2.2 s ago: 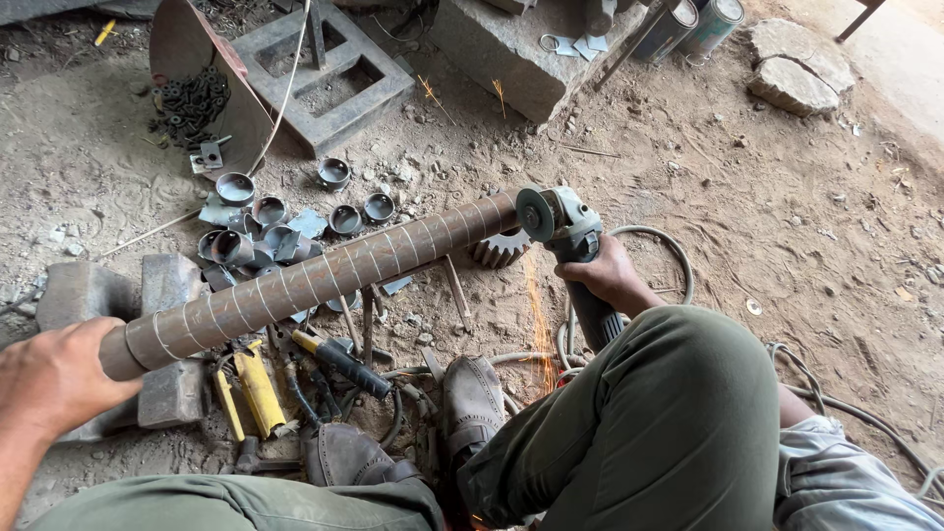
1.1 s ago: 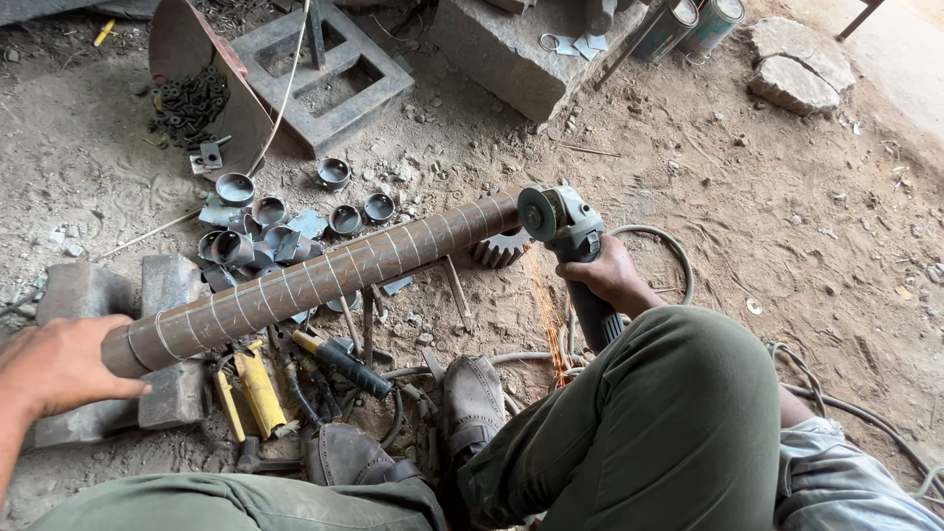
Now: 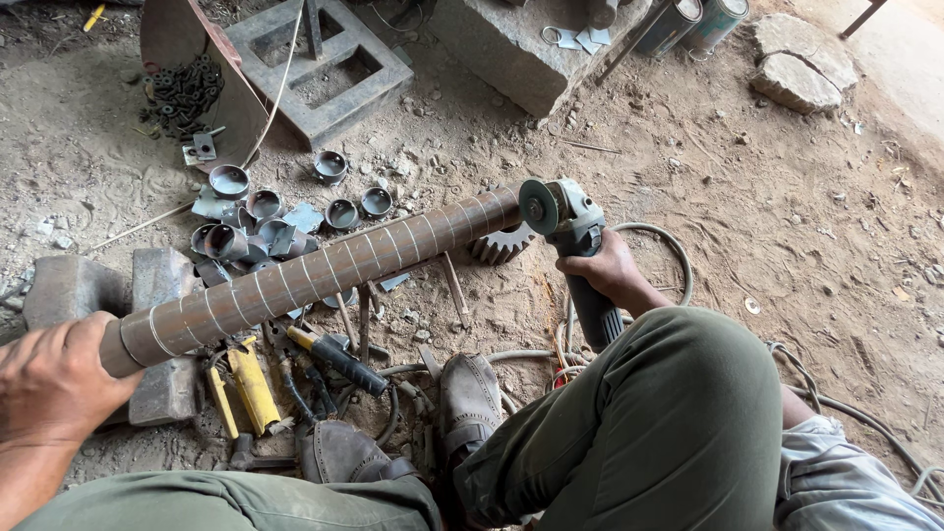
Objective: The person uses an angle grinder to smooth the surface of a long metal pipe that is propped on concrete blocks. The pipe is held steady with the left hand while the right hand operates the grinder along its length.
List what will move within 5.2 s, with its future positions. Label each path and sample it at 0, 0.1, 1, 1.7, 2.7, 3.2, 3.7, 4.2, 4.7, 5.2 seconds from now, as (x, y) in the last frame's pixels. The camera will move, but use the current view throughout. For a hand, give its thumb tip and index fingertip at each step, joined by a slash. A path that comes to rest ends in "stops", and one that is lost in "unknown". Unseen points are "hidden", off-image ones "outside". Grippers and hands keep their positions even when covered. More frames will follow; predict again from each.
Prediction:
left hand: (145, 351)/(112, 324) (152, 355)/(119, 322) (145, 371)/(122, 314) (161, 374)/(138, 317) (148, 350)/(111, 322) (145, 384)/(137, 327) (147, 366)/(125, 308) (148, 350)/(116, 328) (140, 373)/(128, 322) (144, 369)/(118, 317)

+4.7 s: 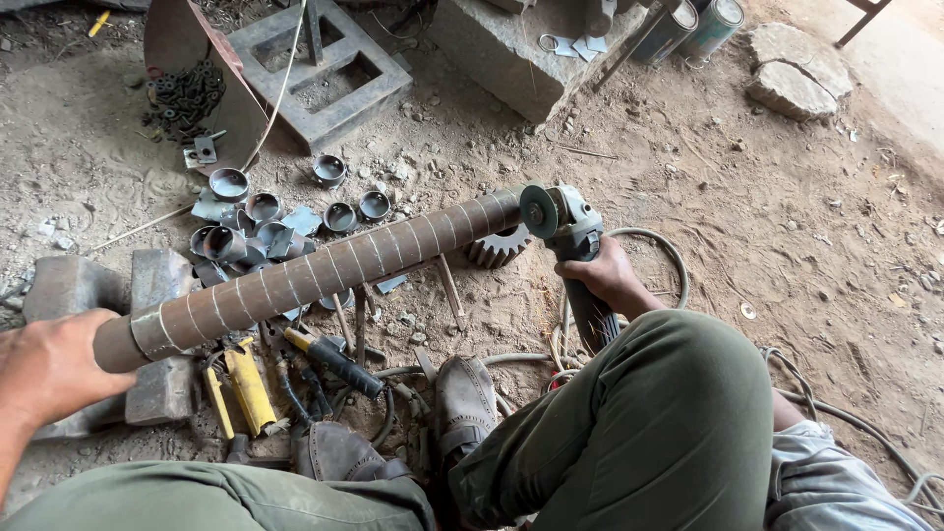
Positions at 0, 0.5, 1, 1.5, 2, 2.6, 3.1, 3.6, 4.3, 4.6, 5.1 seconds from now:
angle grinder: (577, 252) (580, 249) (579, 246) (577, 245) (581, 261) (603, 260) (580, 265) (568, 267) stops
left hand: (138, 373)/(127, 323) (141, 370)/(117, 317) (141, 355)/(113, 324) (139, 352)/(103, 332) (144, 340)/(108, 323) (141, 366)/(137, 316) (147, 368)/(134, 313) (145, 374)/(133, 312) (150, 371)/(136, 309) stops
right hand: (553, 267)/(565, 256) (554, 262)/(563, 247) (554, 259)/(565, 243) (552, 258)/(563, 241) (562, 279)/(573, 264) (577, 267)/(582, 259) (554, 275)/(564, 258) (538, 277)/(556, 259) stops

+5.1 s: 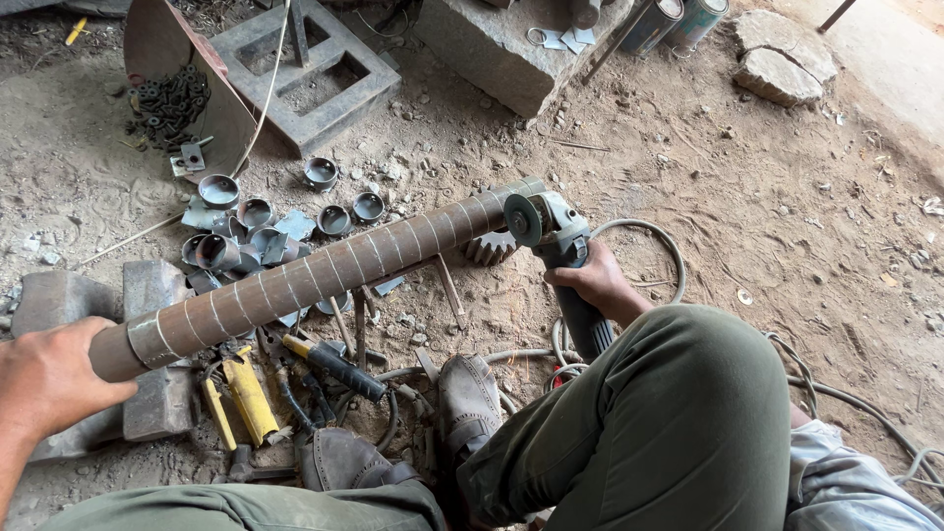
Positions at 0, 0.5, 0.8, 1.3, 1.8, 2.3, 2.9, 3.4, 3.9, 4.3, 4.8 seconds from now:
left hand: (148, 381)/(126, 319) (149, 375)/(126, 315) (148, 356)/(113, 322) (154, 393)/(135, 330) (141, 393)/(138, 342) (143, 396)/(143, 348) (151, 387)/(127, 326) (152, 380)/(119, 319) (151, 364)/(110, 327) (158, 385)/(130, 324) (149, 385)/(130, 328)

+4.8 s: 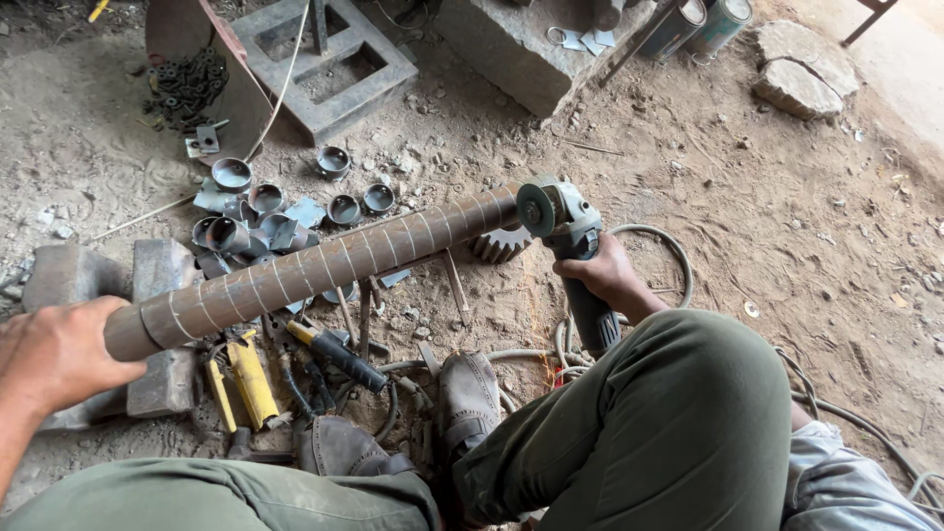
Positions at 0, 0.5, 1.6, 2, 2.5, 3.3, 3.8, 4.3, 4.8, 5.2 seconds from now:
left hand: (153, 363)/(138, 305) (158, 359)/(128, 296) (152, 365)/(134, 298) (160, 353)/(127, 288) (161, 356)/(135, 299) (155, 360)/(125, 298) (158, 348)/(123, 294) (154, 371)/(144, 316) (161, 358)/(139, 298) (161, 344)/(129, 302)

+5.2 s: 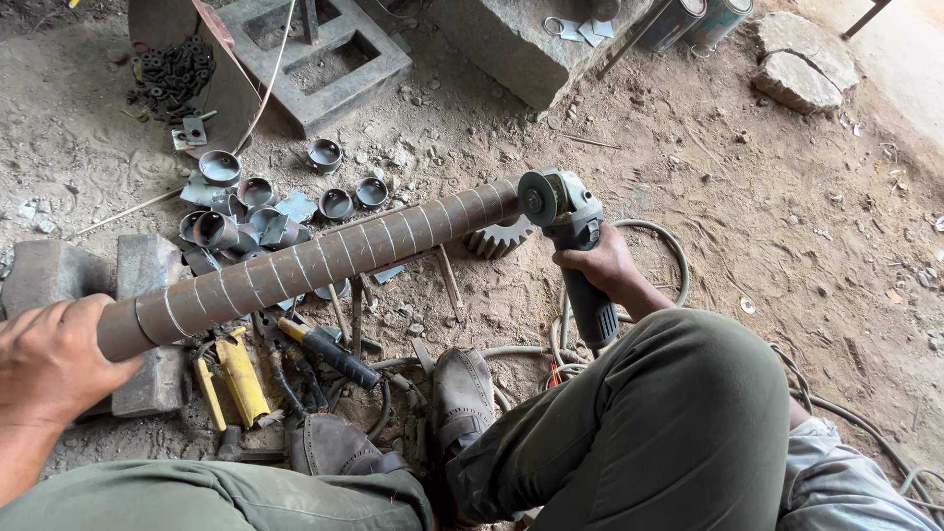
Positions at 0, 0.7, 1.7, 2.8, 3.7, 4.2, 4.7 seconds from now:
left hand: (149, 341)/(115, 298) (151, 347)/(128, 291) (155, 371)/(139, 313) (148, 334)/(116, 304) (161, 360)/(146, 301) (156, 346)/(129, 288) (153, 343)/(126, 294)

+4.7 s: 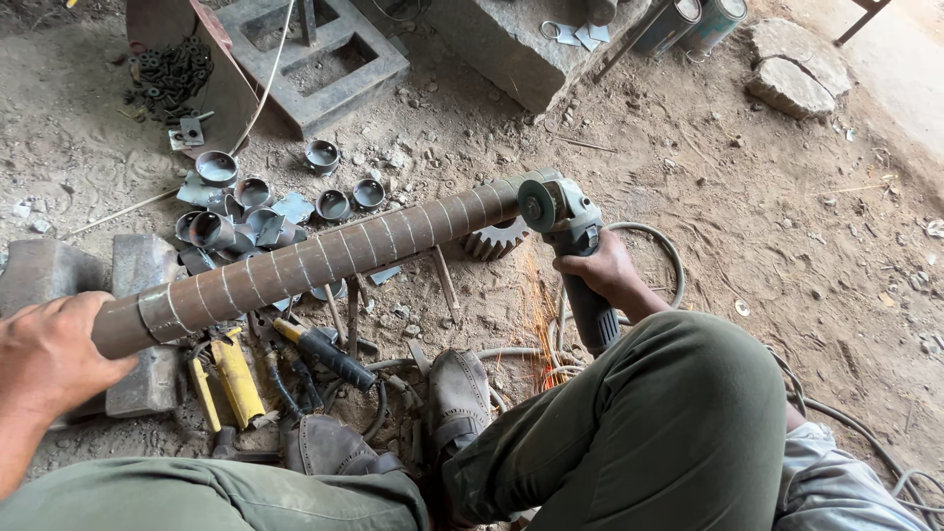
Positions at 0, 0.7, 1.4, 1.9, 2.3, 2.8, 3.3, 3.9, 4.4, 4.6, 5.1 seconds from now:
left hand: (148, 343)/(121, 294) (141, 362)/(144, 311) (146, 359)/(130, 299) (142, 361)/(127, 298) (144, 361)/(130, 301) (142, 359)/(120, 295) (140, 355)/(116, 294) (136, 349)/(109, 297) (138, 339)/(103, 298) (131, 353)/(98, 303) (132, 365)/(119, 310)
right hand: (545, 259)/(559, 241) (561, 257)/(565, 251) (537, 271)/(551, 253) (533, 270)/(543, 253) (538, 271)/(550, 253) (535, 268)/(548, 250) (537, 268)/(550, 253) (537, 265)/(551, 248) stops

